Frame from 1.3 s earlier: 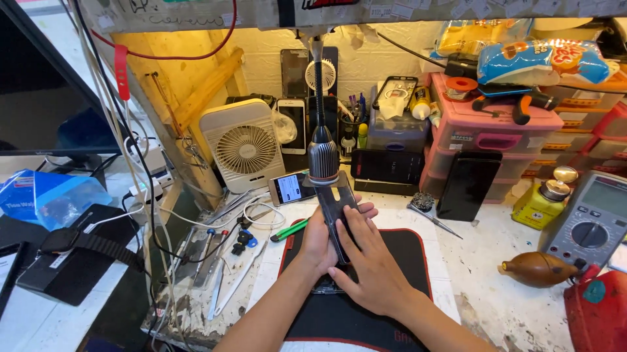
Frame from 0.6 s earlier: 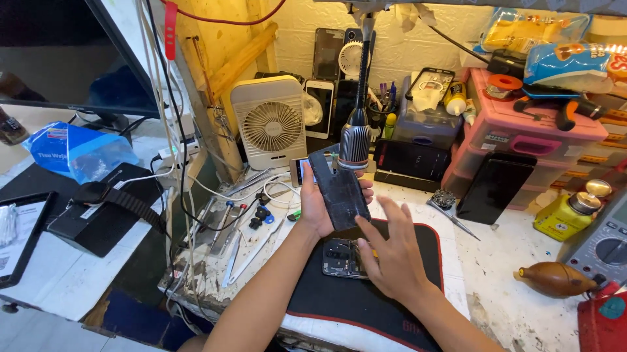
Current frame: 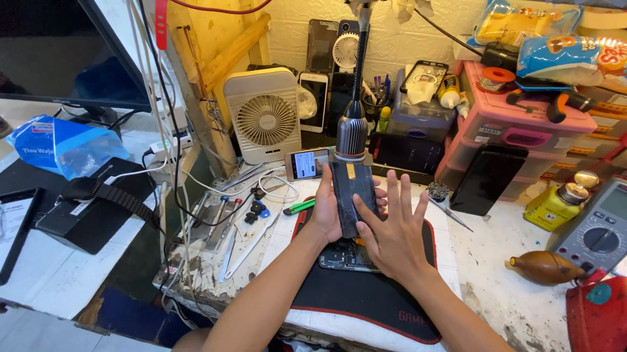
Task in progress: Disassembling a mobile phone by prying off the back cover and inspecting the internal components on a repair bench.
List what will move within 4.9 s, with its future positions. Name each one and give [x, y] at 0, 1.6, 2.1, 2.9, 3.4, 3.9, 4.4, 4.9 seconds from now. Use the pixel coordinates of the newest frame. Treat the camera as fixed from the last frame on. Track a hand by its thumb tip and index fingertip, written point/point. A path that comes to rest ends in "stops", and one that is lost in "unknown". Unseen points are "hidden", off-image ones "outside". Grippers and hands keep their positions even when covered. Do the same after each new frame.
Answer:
dark phone back cover: [354, 196] [354, 194] [356, 198] [360, 203] [360, 201] [363, 200] [366, 201] [359, 200]
left hand: [323, 163]/[380, 179] [322, 165]/[370, 177] [324, 167]/[372, 179] [329, 166]/[387, 194] [329, 167]/[379, 184] [334, 169]/[384, 190] [346, 179]/[381, 174] [333, 168]/[377, 175]

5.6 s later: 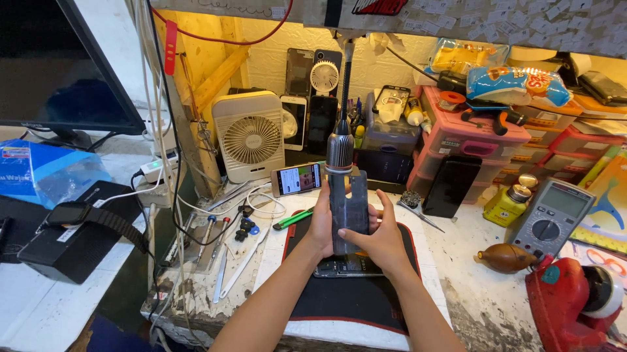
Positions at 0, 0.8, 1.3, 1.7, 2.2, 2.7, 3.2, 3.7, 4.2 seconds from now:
dark phone back cover: [350, 210] [358, 224] [352, 222] [359, 230] [356, 229] [356, 225] [357, 225] [349, 211] [341, 218]
left hand: [321, 179]/[366, 194] [338, 191]/[368, 195] [332, 188]/[364, 198] [341, 194]/[368, 200] [342, 196]/[367, 200] [339, 191]/[367, 199] [344, 187]/[375, 200] [332, 179]/[363, 188] [337, 183]/[339, 184]
right hand: [334, 234]/[375, 191] [347, 215]/[389, 191] [353, 207]/[368, 199] [390, 201]/[378, 200] [392, 200]/[382, 199] [395, 205]/[382, 200] [397, 206]/[380, 199] [370, 196]/[382, 169] [349, 223]/[352, 203]

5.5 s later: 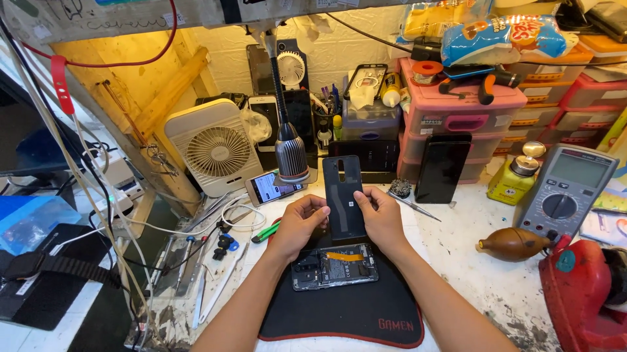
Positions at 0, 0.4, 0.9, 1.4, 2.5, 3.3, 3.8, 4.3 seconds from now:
dark phone back cover: [345, 197] [344, 196] [321, 233] [326, 240] stops
left hand: [328, 209]/[329, 207] [325, 209]/[327, 206] [329, 206]/[331, 207] [337, 216]/[338, 223] [334, 219]/[333, 228] stops
right hand: [357, 190]/[351, 195] [356, 190]/[350, 196] [347, 200]/[340, 199] [349, 207]/[344, 205] [345, 212]/[342, 209] stops

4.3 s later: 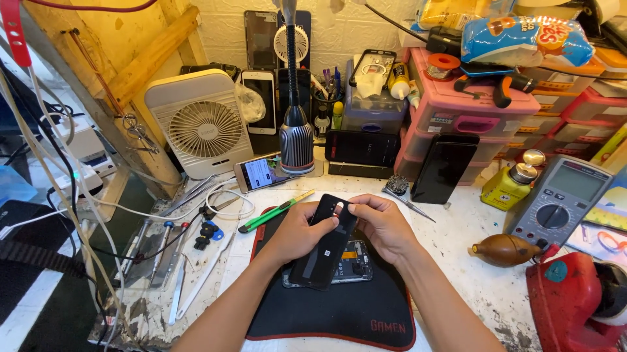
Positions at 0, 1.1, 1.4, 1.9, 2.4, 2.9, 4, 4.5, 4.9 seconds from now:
left hand: [338, 217]/[335, 228] [338, 217]/[334, 227] [338, 218]/[334, 228] [337, 217]/[336, 226] [337, 217]/[335, 226] [339, 219]/[336, 228] [345, 223]/[346, 227] [340, 218]/[342, 222] [342, 211]/[343, 217]
right hand: [348, 207]/[345, 201] [348, 209]/[345, 200] [349, 209]/[344, 200] [348, 209]/[345, 201] [348, 209]/[344, 199] [348, 208]/[344, 201] [355, 194]/[349, 209] [349, 200]/[343, 205] [356, 192]/[348, 203]

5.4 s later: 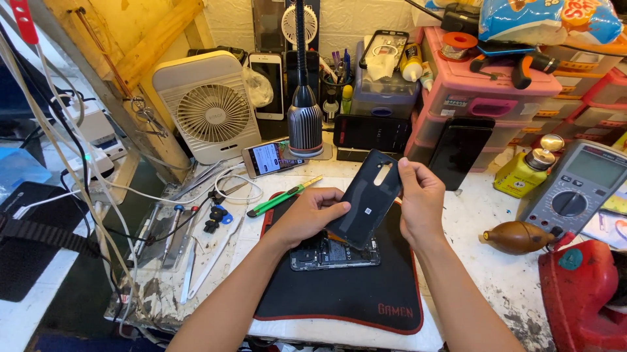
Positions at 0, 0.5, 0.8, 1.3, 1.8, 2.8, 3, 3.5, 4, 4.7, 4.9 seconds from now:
dark phone back cover: [366, 199] [357, 168] [341, 146] [340, 151] [342, 149] [337, 149] [336, 149] [340, 150] [342, 148] [324, 141] [328, 141]
left hand: [349, 205]/[353, 207] [343, 201]/[349, 201] [338, 188]/[337, 188] [339, 193]/[338, 195] [336, 190]/[336, 196] [337, 189]/[335, 195] [336, 190]/[335, 195] [333, 191]/[332, 196] [332, 188]/[332, 193] [321, 178]/[324, 174] [321, 178]/[325, 173]
right hand: [403, 160]/[391, 167] [382, 177]/[395, 164] [343, 196]/[343, 192] [343, 198]/[344, 195] [348, 195]/[347, 191] [344, 193]/[346, 188] [342, 195]/[343, 190] [345, 195]/[344, 191] [348, 197]/[346, 192] [369, 199]/[369, 209] [365, 184]/[367, 207]

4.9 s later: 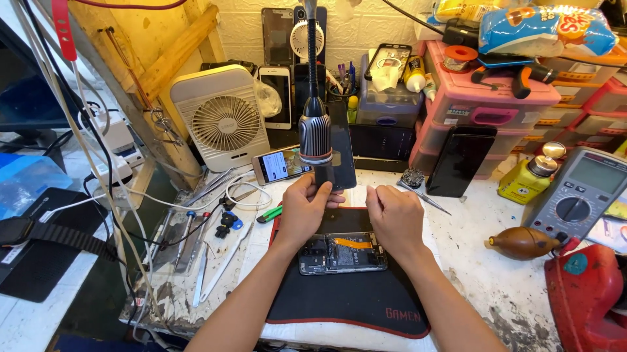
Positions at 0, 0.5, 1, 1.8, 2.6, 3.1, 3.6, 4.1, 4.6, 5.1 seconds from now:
dark phone back cover: [336, 149] [343, 155] [347, 157] [347, 158] [349, 157] [341, 154] [338, 153] [340, 151] [334, 148] [334, 147]
left hand: [330, 183]/[334, 179] [349, 196]/[346, 195] [348, 200]/[345, 198] [345, 198]/[346, 198] [350, 200]/[347, 202] [343, 192]/[344, 191] [338, 187]/[341, 180] [341, 190]/[343, 180] [336, 186]/[336, 175] [334, 185]/[335, 174]
right hand: [372, 190]/[375, 212] [355, 197]/[355, 194] [353, 199]/[353, 197] [372, 193]/[370, 190] [356, 198]/[356, 195] [360, 194]/[360, 194] [361, 192]/[363, 197] [366, 193]/[366, 197] [361, 199]/[362, 201] [361, 200]/[362, 205]

